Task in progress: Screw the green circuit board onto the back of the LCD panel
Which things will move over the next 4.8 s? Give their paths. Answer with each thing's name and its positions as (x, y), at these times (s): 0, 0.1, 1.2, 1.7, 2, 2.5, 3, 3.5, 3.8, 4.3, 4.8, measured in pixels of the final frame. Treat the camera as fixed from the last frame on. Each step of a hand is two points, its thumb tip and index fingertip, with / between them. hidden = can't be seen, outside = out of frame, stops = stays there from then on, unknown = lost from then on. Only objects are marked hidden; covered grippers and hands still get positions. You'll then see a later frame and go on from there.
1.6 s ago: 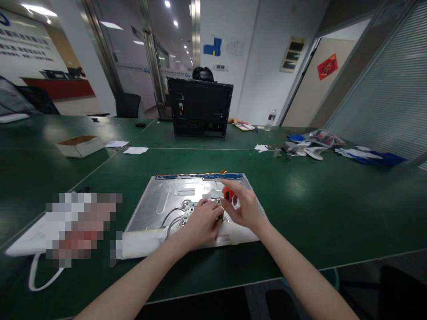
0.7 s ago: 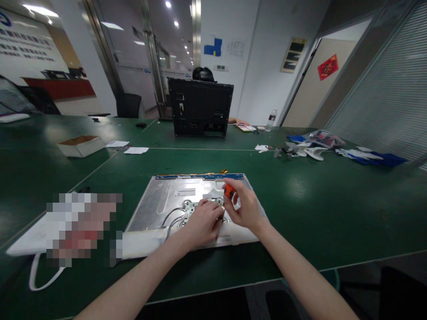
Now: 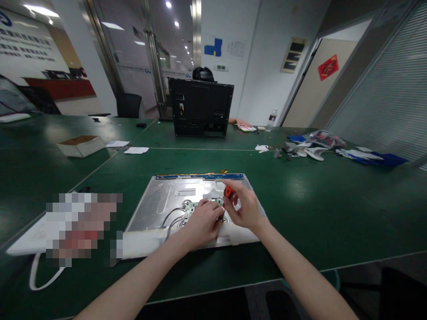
right hand: (226, 200)/(223, 183) (226, 200)/(223, 183) (226, 196)/(224, 178) (219, 189)/(228, 190) (223, 190)/(231, 191) (216, 194)/(223, 193) (223, 197)/(223, 193) (231, 196)/(223, 189) (223, 197)/(222, 188) (227, 199)/(217, 193) (223, 190)/(222, 186)

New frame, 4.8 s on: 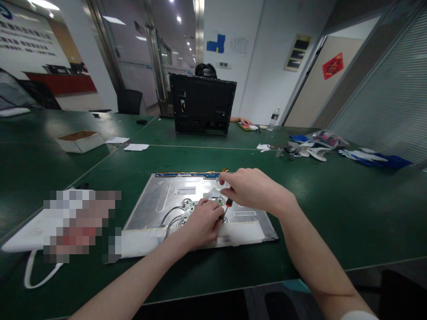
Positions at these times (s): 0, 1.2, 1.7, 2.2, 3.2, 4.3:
right hand: (224, 190)/(223, 185) (218, 189)/(225, 185) (227, 202)/(223, 194) (220, 196)/(229, 195) (227, 199)/(220, 190) (219, 195)/(226, 191)

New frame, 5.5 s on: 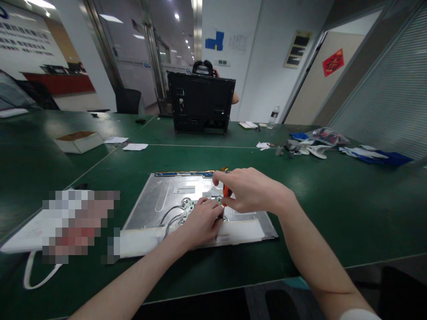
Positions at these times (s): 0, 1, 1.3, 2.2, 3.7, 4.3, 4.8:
right hand: (224, 200)/(216, 187) (217, 190)/(223, 189) (218, 202)/(218, 188) (222, 198)/(221, 189) (221, 197)/(226, 195) (225, 196)/(224, 192) (223, 195)/(224, 191)

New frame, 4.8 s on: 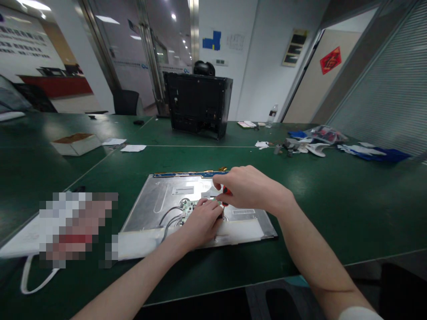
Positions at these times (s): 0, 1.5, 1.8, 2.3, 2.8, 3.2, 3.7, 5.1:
right hand: (221, 195)/(222, 191) (224, 195)/(221, 189) (225, 193)/(221, 187) (225, 194)/(222, 188) (224, 194)/(222, 189) (227, 197)/(224, 193) (230, 198)/(223, 195) (225, 198)/(220, 193)

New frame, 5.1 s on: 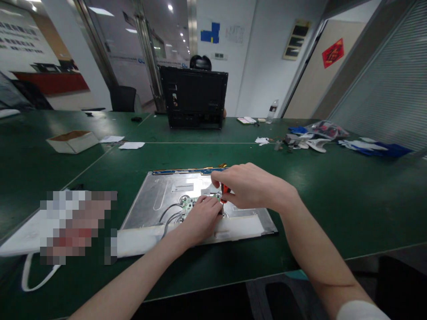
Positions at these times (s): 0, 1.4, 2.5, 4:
orange-handled screwdriver: (225, 191) (228, 189) (240, 199) (283, 190)
silver LCD panel with green circuit board: (193, 207) (193, 207) (196, 206) (256, 194)
left hand: (220, 214)/(221, 217) (220, 216)/(222, 216) (157, 212)/(154, 201) (226, 208)/(217, 191)
right hand: (226, 194)/(220, 189) (226, 190)/(222, 183) (236, 200)/(239, 200) (280, 191)/(281, 193)

